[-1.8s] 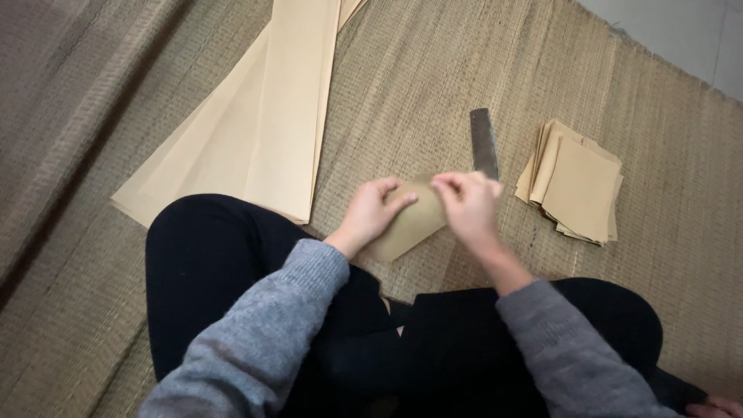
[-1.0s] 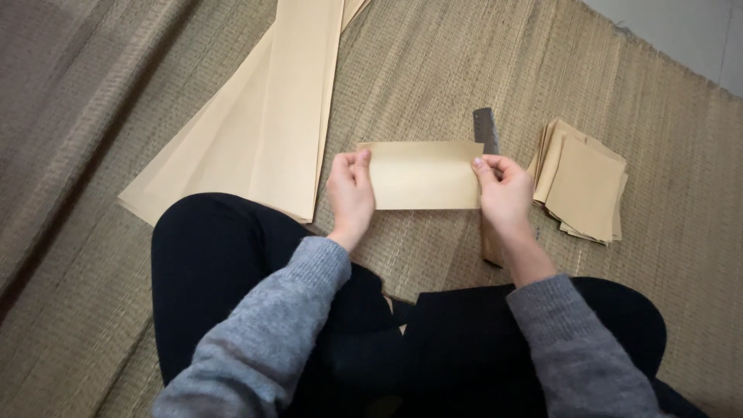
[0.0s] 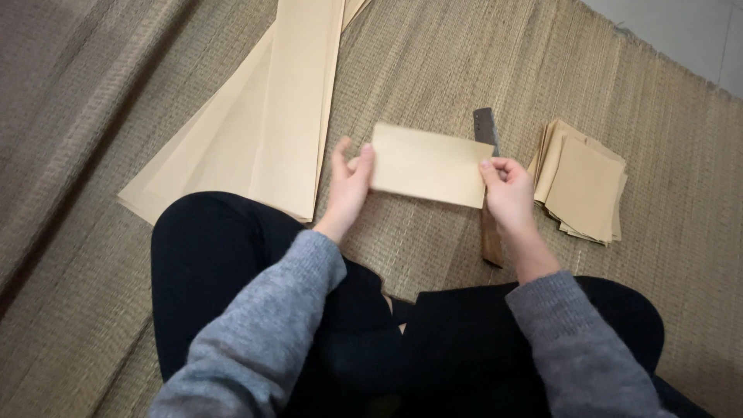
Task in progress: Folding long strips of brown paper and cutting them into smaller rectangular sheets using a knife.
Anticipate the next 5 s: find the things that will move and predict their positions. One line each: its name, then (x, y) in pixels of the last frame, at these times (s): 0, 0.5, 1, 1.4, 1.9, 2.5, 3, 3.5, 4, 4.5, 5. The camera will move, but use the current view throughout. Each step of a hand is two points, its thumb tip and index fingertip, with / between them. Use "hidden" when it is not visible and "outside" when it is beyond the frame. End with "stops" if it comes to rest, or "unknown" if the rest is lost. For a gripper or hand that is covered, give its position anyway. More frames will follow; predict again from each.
knife with wooden handle: (489, 186) (485, 180) (467, 166) (452, 166) (449, 177) (446, 180) (441, 189) (452, 181) (462, 174) (500, 194) (500, 194)
small folded brown paper: (430, 165) (384, 164) (379, 180) (363, 169) (363, 168) (404, 180) (399, 186) (314, 253) (418, 176) (435, 171) (642, 171)
left hand: (367, 147)/(348, 141) (353, 137)/(361, 138) (352, 138)/(358, 145) (326, 132)/(333, 141) (326, 134)/(334, 143) (387, 152)/(389, 170) (377, 162)/(384, 173) (406, 150)/(416, 156) (402, 174)/(409, 180) (401, 153)/(403, 171) (435, 174)/(441, 185)
right hand: (484, 160)/(482, 161) (460, 198)/(478, 194) (465, 193)/(477, 189) (469, 199)/(488, 168) (470, 206)/(483, 171) (471, 208)/(481, 183) (458, 208)/(466, 191) (499, 172)/(501, 182) (459, 208)/(462, 210) (470, 183)/(458, 181) (666, 191)/(669, 197)

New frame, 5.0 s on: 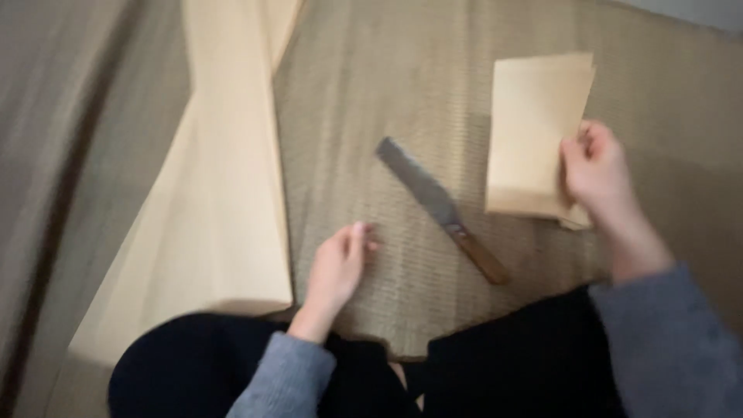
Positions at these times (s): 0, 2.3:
left hand: (361, 228)/(374, 231) (201, 311)/(198, 322)
right hand: (565, 143)/(570, 147) (459, 216)/(444, 223)

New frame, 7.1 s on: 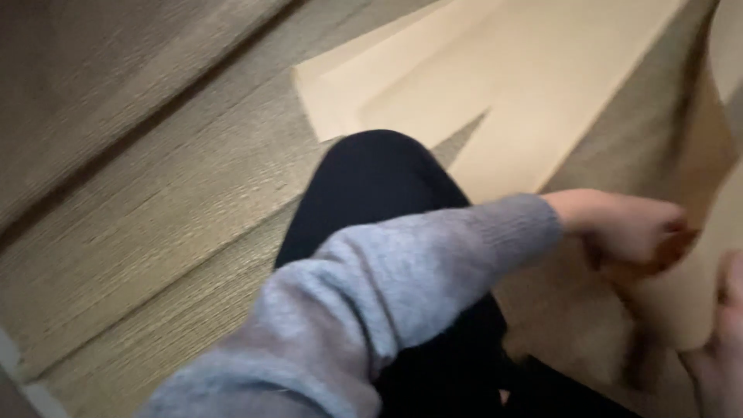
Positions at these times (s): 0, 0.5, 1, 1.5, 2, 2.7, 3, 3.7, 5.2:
long brown paper strip: (697, 250) (700, 279) (593, 266) (677, 290) (654, 321) (647, 338) (643, 333) (660, 343) outside
left hand: (653, 252)/(663, 258) (561, 311)/(589, 314) (640, 162)/(631, 158) (643, 253)/(670, 236) outside/(713, 233) (706, 281)/(689, 289) (713, 277)/(714, 267) (723, 281)/(728, 274) (679, 155)/(668, 164)
right hand: (660, 288)/(684, 269) outside (638, 289)/(640, 273) (739, 284)/(732, 284) (729, 272)/(721, 273) outside outside outside outside

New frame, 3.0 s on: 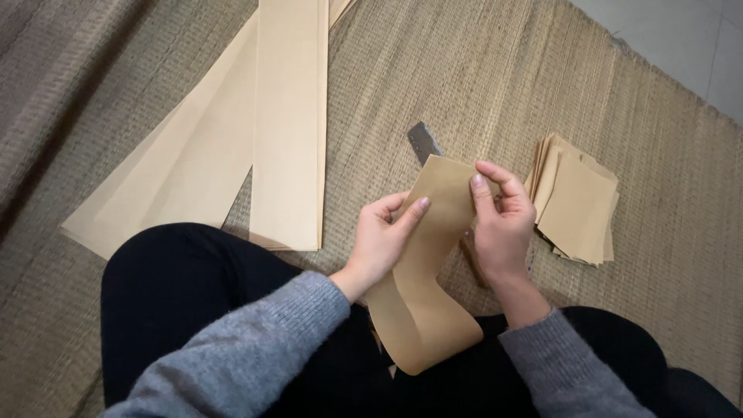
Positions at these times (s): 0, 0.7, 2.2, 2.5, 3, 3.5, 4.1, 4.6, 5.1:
long brown paper strip: (425, 265) (426, 265) (491, 175) (482, 164) (482, 160) (474, 158) (437, 214) (434, 211) (440, 208)
left hand: (431, 202)/(433, 195) (432, 202)/(434, 195) (359, 141)/(366, 148) (333, 118)/(342, 137) (330, 122)/(338, 124) (327, 115)/(335, 112) (402, 172)/(404, 174) (419, 200)/(421, 196) (419, 193)/(406, 143)
right hand: (476, 179)/(479, 164) (478, 175)/(477, 156) (650, 162)/(648, 159) (631, 161)/(631, 156) (636, 163)/(636, 158) (613, 166)/(617, 159) (484, 178)/(480, 171) (436, 198)/(437, 202) (513, 172)/(508, 166)

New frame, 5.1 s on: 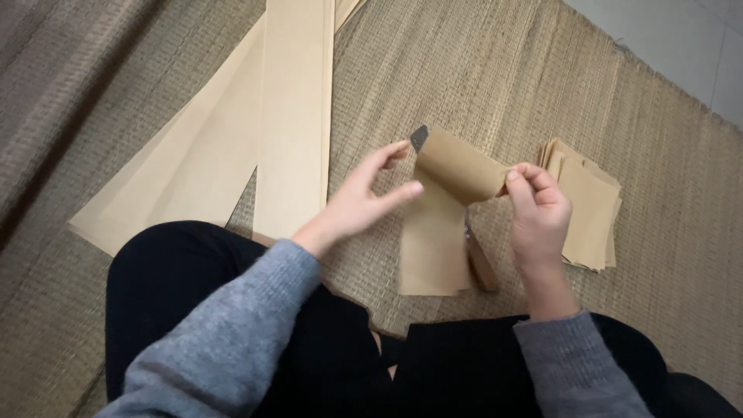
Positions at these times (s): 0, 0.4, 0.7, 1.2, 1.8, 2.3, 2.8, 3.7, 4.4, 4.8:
knife with wooden handle: (467, 226) (467, 226) (450, 211) (475, 168) (487, 188) (456, 189) (536, 160) (462, 160) stops
long brown paper strip: (441, 209) (412, 203) (386, 203) (370, 201) (373, 204) (381, 208) (379, 223) (385, 194) (402, 170) (406, 177)
half-length brown paper strip: hidden hidden hidden hidden hidden hidden hidden (521, 163) (406, 171) (406, 171)
left hand: (420, 193)/(408, 144) (400, 163)/(406, 162) (365, 147)/(372, 153) (346, 139)/(343, 149) (351, 144)/(361, 155) (368, 158)/(370, 163) (369, 172)/(375, 181) (373, 165)/(370, 168) (371, 132)/(371, 137) (403, 161)/(394, 168)
right hand: (513, 174)/(509, 169) (492, 177)/(480, 191) (450, 248)/(472, 245) (482, 199)/(500, 190) (496, 228)/(502, 214) (469, 223)/(481, 194) (531, 182)/(544, 180) (551, 162)/(544, 168) (434, 197)/(429, 204) (423, 206)/(437, 195)

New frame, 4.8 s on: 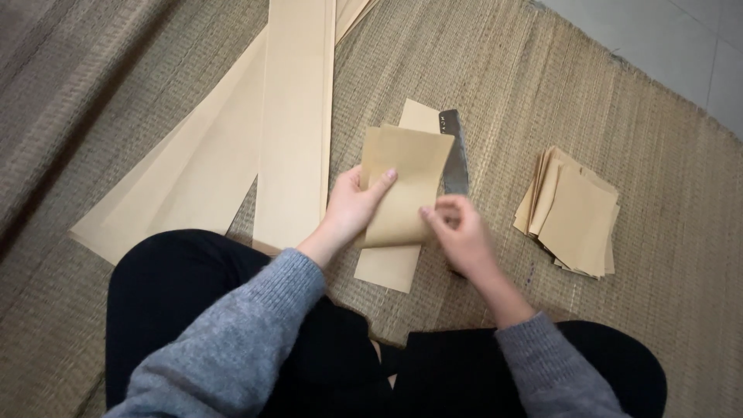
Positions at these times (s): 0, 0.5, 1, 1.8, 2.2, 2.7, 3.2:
long brown paper strip: (404, 186) (420, 237) (418, 238) (435, 212) (427, 185) (437, 182) (420, 177)
left hand: (402, 170)/(393, 177) (425, 213)/(426, 225) (427, 212)/(426, 227) (413, 216)/(407, 214) (372, 159)/(374, 162) (377, 168)/(383, 167) (355, 149)/(365, 150)
right hand: (421, 214)/(435, 203) (450, 190)/(451, 176) (454, 187)/(452, 179) (484, 180)/(483, 175) (484, 177)/(487, 173) (502, 174)/(504, 172) (483, 179)/(482, 178)

